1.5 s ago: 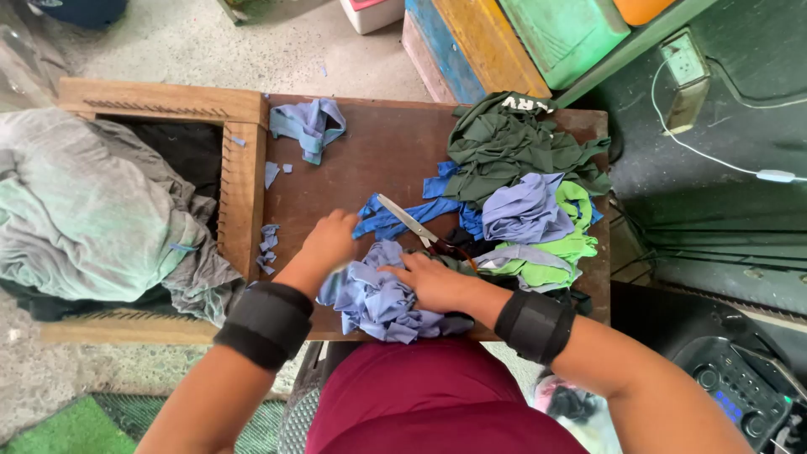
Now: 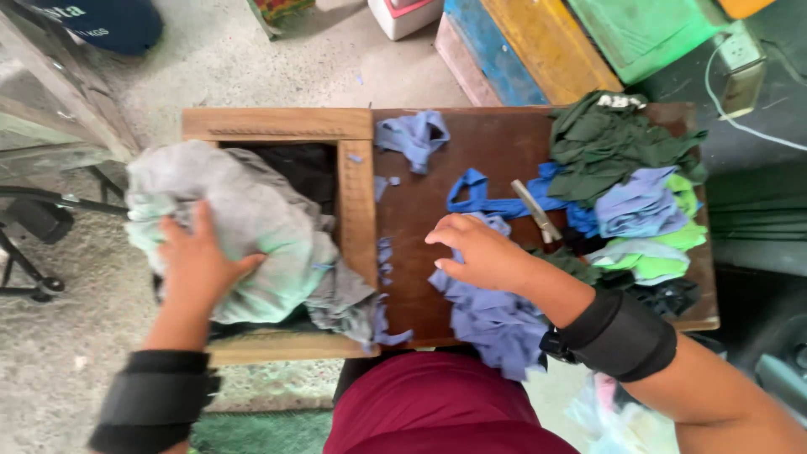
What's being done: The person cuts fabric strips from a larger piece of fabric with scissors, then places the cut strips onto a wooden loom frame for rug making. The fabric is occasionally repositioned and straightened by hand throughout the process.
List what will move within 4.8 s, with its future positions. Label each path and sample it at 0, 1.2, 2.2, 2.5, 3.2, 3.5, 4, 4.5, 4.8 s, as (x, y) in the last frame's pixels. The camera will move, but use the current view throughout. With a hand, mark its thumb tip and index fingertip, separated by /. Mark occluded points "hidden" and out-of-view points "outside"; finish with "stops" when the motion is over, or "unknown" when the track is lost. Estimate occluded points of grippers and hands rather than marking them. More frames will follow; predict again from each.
grey garment: (240, 233) (615, 196) (625, 192) (630, 186) (636, 189) stops
black folded fabric: (293, 174) (293, 174) (293, 174) (293, 174) (293, 174) (247, 240) (260, 245) (250, 239) (248, 180)
left hand: (258, 260)/(198, 199) (432, 278)/(445, 212) (616, 219)/(614, 152) (578, 210)/(606, 163) (274, 226)/(263, 167) (198, 261)/(138, 196) (206, 269)/(157, 222) (198, 269)/(174, 234) (167, 235)/(177, 165)
right hand: (442, 262)/(430, 239) (641, 268)/(625, 205) (653, 233)/(696, 186) (612, 229)/(640, 190) (442, 259)/(428, 225) (311, 277)/(313, 230) (267, 241)/(319, 211) (253, 245)/(245, 220) (290, 231)/(254, 173)

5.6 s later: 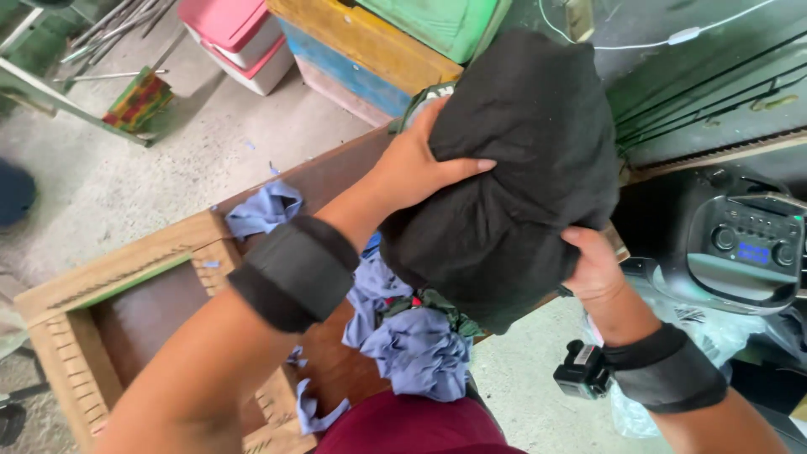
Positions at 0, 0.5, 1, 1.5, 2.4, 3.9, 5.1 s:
black folded fabric: (511, 183) (505, 182) (496, 163) stops
wooden loom frame: (164, 347) (164, 347) (164, 347) (164, 347) (187, 347) (213, 347) (213, 347)
lavender fabric offcut: (265, 208) (265, 208) (265, 208) (265, 208) (265, 208) (264, 205) (289, 243)
small lavender fabric scraps: (314, 412) (314, 412) (314, 412) (314, 412) (280, 284) hidden hidden
left hand: (481, 165)/(450, 89) (424, 204)/(419, 149) (209, 384)/(198, 349) (232, 446)/(221, 409) (277, 452)/(284, 435) (231, 303)/(238, 283) (220, 380)/(214, 370)
right hand: (565, 233)/(536, 193) (551, 224)/(578, 192) (344, 340)/(323, 319) (316, 346)/(306, 326) (310, 268)/(309, 262) (268, 202)/(260, 180) (307, 239)/(300, 236)

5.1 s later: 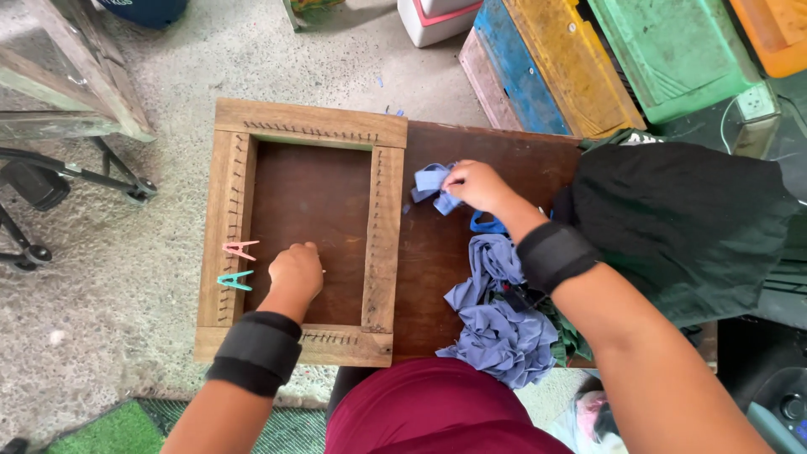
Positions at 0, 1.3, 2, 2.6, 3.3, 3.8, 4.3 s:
wooden loom frame: (305, 235) (305, 235) (337, 227) (357, 216) (341, 200) (353, 206) (366, 218)
lavender fabric offcut: (436, 187) (539, 176) stops
pink clothespin: hidden (211, 276) (246, 267) hidden hidden (203, 216) (358, 236)
left hand: (310, 264)/(306, 253) (229, 269)/(227, 255) (253, 263)/(251, 236) (290, 115)/(299, 106) (240, 101)/(248, 91) (212, 223)/(214, 212) (353, 256)/(357, 228)
right hand: (450, 193)/(444, 187) (433, 175)/(446, 142) (406, 236)/(432, 208) (433, 321)/(446, 300) (431, 302)/(464, 288) (469, 216)/(479, 203) (483, 356)/(508, 298)

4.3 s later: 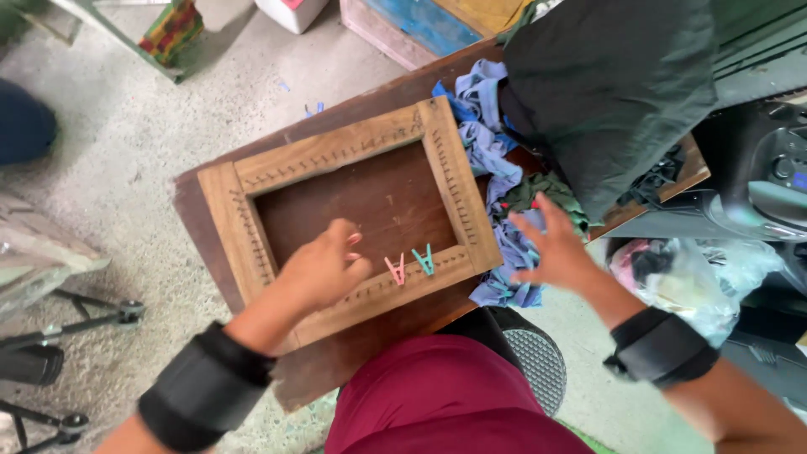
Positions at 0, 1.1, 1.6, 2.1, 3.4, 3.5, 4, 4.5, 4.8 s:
pile of lavender fabric strips: (514, 252) (500, 183) (494, 172) (496, 164) (502, 189) (486, 196) stops
pink clothespin: (353, 240) (492, 159) hidden hidden hidden hidden hidden (383, 250) (383, 250)
left hand: (360, 260)/(348, 234) (523, 193)/(508, 160) (477, 216)/(451, 196) (430, 235)/(419, 215) (497, 182)/(494, 167) (481, 176)/(486, 153) (448, 224)/(445, 188) (420, 171)/(437, 165) (278, 177)/(299, 179)
right hand: (515, 277)/(509, 217) (532, 206)/(550, 132) (516, 219)/(510, 183) (489, 231)/(480, 198) (526, 177)/(517, 144) (521, 197)/(506, 154) (512, 191)/(495, 183) (540, 196)/(530, 177) (634, 115)/(628, 108)

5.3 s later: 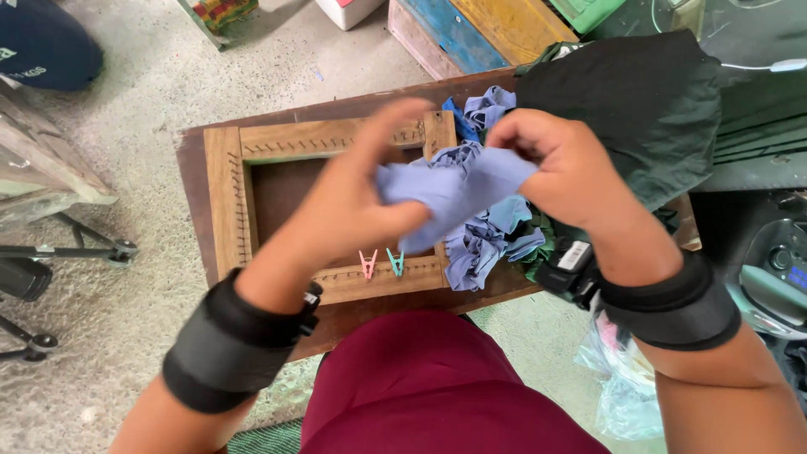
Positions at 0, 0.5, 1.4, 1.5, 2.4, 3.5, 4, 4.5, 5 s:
pile of lavender fabric strips: (473, 212) (446, 213) (482, 210) (481, 208) (486, 199) (490, 186) stops
pink clothespin: (368, 264) (368, 264) (368, 264) (368, 264) (368, 264) (375, 274) (368, 275) (371, 315) (360, 313)
teal clothespin: (396, 262) (396, 262) (396, 262) (396, 262) (396, 262) (409, 267) (411, 254) (396, 314) (388, 301)
left hand: (418, 209)/(424, 115) (354, 179)/(376, 155) (471, 218)/(493, 205) (467, 205)/(493, 197) (370, 229)/(369, 220) (360, 271)/(382, 260) (353, 268)/(355, 265) (361, 321)/(348, 303) (302, 309)/(329, 263)
right hand: (487, 165)/(486, 152) (438, 208)/(429, 175) (461, 230)/(446, 205) (481, 202)/(465, 179) (489, 232)/(483, 206) (418, 255)/(408, 256) (433, 244)/(423, 241) (416, 317)/(407, 299) (431, 299)/(409, 252)

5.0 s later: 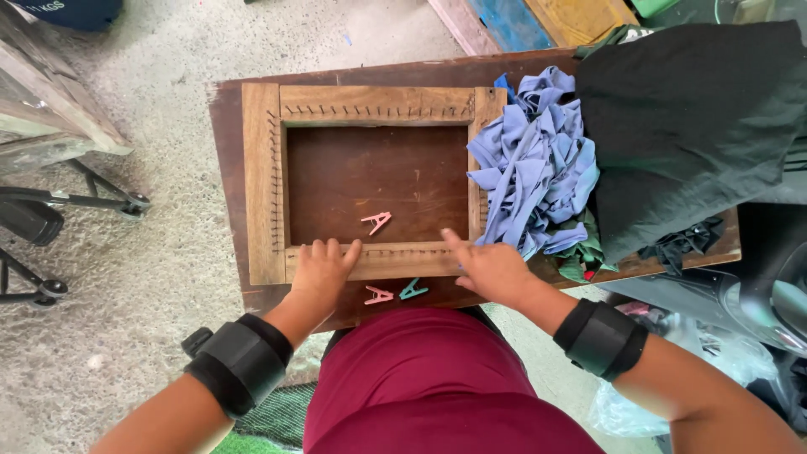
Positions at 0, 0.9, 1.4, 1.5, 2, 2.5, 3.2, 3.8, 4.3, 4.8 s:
wooden loom frame: (376, 183) (363, 170) stops
pile of lavender fabric strips: (533, 174) (535, 151) (526, 161) (529, 164) (533, 160) (542, 166) (528, 160) (529, 165) (530, 160) (536, 151)
scissors with amber handles: hidden hidden hidden hidden hidden hidden hidden hidden (673, 126) (547, 159)
left hand: (327, 283)/(357, 239) (386, 210)/(379, 204) (427, 235)/(427, 234) (437, 255)/(435, 256) (457, 268)/(444, 244) (499, 241)/(497, 227) (515, 220)/(515, 207) (502, 214)/(498, 204) (504, 193)/(500, 185) (466, 183)/(475, 132)
right hand: (460, 285)/(441, 235) (517, 212)/(507, 191) (577, 176)/(572, 186) (570, 174)/(560, 183) (519, 204)/(507, 201) (562, 201)/(575, 180) (579, 185)/(578, 180) (569, 186)/(583, 173) (679, 122)/(688, 122) (543, 154)/(535, 127)

